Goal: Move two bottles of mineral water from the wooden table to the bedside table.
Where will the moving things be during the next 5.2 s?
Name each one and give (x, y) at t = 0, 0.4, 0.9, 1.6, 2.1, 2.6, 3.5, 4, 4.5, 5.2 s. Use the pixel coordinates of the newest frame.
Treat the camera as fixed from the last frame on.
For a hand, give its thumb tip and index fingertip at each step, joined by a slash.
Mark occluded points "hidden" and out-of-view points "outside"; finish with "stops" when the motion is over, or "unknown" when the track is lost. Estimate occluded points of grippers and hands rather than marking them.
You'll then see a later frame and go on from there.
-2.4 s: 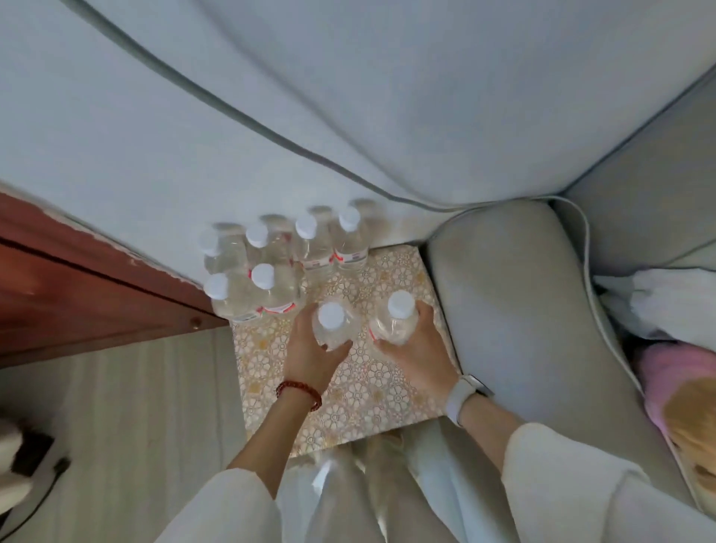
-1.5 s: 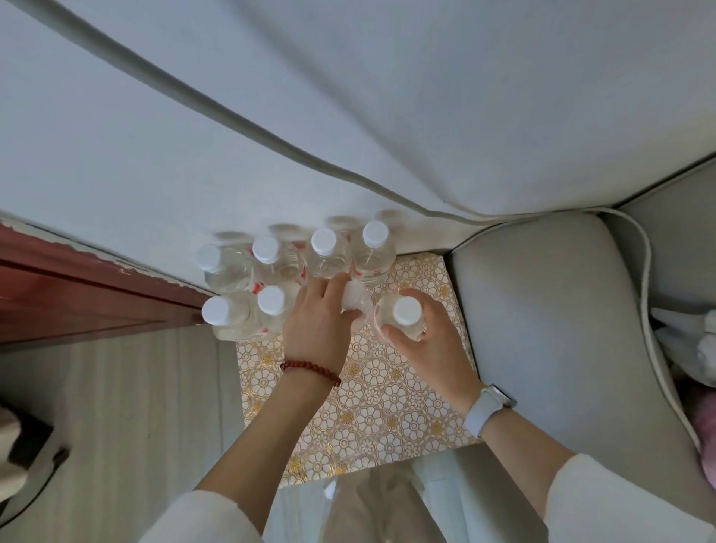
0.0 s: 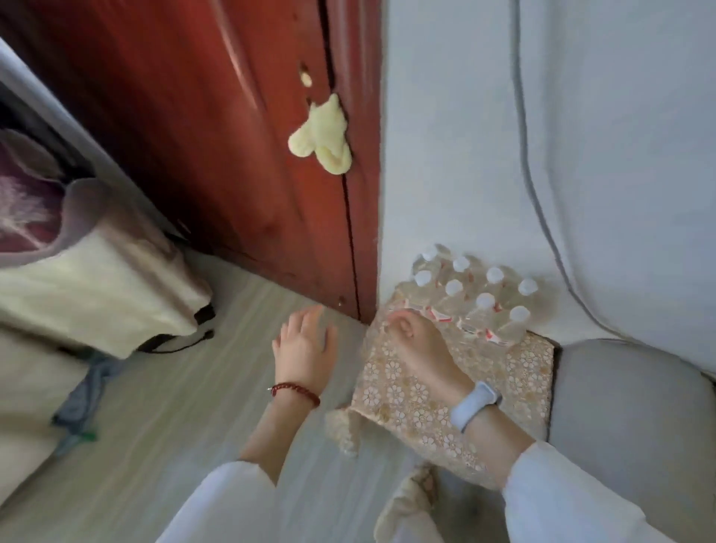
left hand: (337, 323)/(329, 303) outside unknown
right hand: (395, 318)/(389, 314) outside unknown

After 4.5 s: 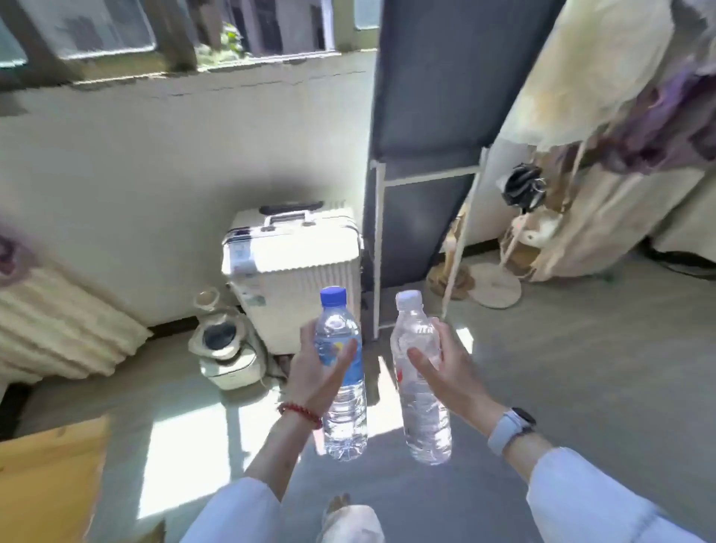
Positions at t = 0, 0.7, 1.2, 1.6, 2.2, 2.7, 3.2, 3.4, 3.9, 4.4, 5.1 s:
blue-capped small water bottle: (340, 372) (712, 247) outside outside outside outside outside outside outside outside hidden
white-capped water bottle: (421, 377) outside outside outside outside outside outside outside outside outside hidden
left hand: (352, 342)/(325, 322) outside outside outside outside outside outside outside outside outside outside
right hand: (401, 351)/(413, 313) outside outside outside outside outside outside outside outside outside outside

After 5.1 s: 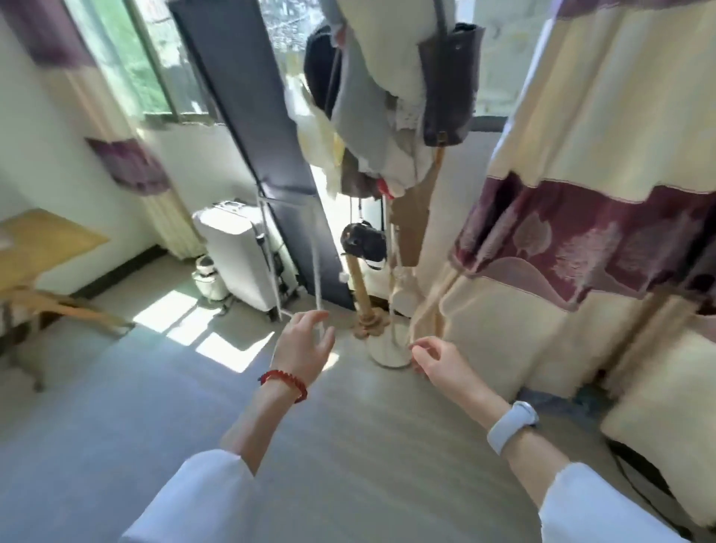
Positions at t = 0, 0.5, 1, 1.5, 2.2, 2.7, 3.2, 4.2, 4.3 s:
red-capped water bottle: hidden outside outside outside outside outside outside (85, 227) (112, 236)
purple-capped clear bottle: hidden outside outside outside outside outside outside (112, 262) (133, 281)
left hand: (334, 329)/(330, 316) (126, 250)/(120, 246) outside outside outside outside outside (85, 218)/(99, 209) (112, 227)/(126, 219)
right hand: (411, 349)/(405, 351) (187, 248)/(180, 249) (51, 234)/(46, 240) outside outside outside outside (92, 223)/(115, 231) (118, 239)/(143, 250)

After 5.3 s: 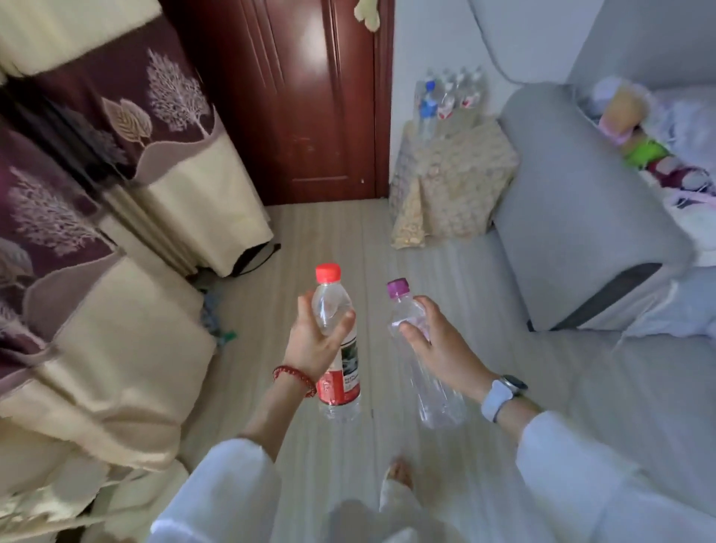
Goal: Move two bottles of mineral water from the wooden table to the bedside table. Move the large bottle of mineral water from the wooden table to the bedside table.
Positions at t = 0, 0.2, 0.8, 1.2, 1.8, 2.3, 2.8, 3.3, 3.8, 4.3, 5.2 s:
red-capped water bottle: (335, 341) (368, 243) (424, 89) (467, 80) (474, 97) (471, 92) (468, 84) (469, 79) (467, 39) hidden hidden
purple-capped clear bottle: (425, 354) (444, 259) (474, 105) (497, 90) (488, 100) (486, 96) (479, 87) (480, 80) (480, 35) hidden hidden
left hand: (352, 308)/(328, 297) (378, 226)/(359, 217) (436, 84)/(421, 79) (474, 95)/(462, 82) (479, 108)/(469, 100) (471, 110)/(466, 98) (464, 104)/(462, 91) (467, 101)/(463, 88) (395, 59)/(385, 58) (304, 280)/(282, 294) unknown
right hand: (401, 318)/(412, 295) (421, 230)/(430, 219) (465, 92)/(472, 91) (486, 87)/(493, 86) (481, 108)/(484, 102) (481, 103)/(485, 101) (472, 96)/(478, 97) (476, 94)/(479, 91) (408, 54)/(402, 59) (293, 238)/(285, 249) unknown

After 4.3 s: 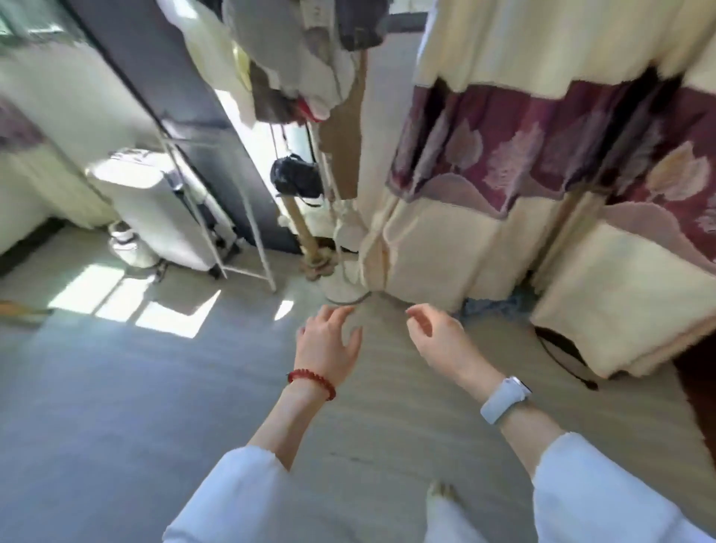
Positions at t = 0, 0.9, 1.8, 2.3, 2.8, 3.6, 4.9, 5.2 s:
large water bottle with blue handle: hidden outside outside outside outside outside (144, 289) (252, 388)
left hand: (351, 326)/(345, 307) outside outside outside outside outside (155, 284)/(184, 277) (261, 387)/(299, 377)
right hand: (402, 319)/(399, 314) outside outside outside outside outside (125, 271)/(158, 300) (242, 381)/(271, 408)

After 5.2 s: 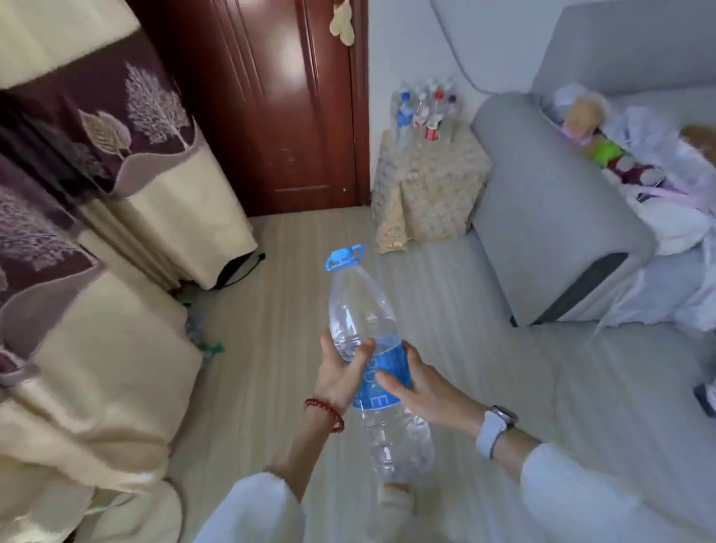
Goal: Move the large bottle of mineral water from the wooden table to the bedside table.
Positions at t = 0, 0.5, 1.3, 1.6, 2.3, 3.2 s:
large water bottle with blue handle: (375, 365) (399, 167) (484, 85) (484, 86) (471, 88) (465, 82)
left hand: (374, 333)/(349, 325) (395, 150)/(386, 151) (491, 76)/(484, 71) (492, 82)/(477, 78) (478, 84)/(464, 81) (470, 76)/(457, 80)
right hand: (375, 368)/(384, 340) (398, 162)/(403, 152) (484, 97)/(492, 81) (481, 98)/(487, 84) (468, 98)/(476, 80) (464, 93)/(472, 81)

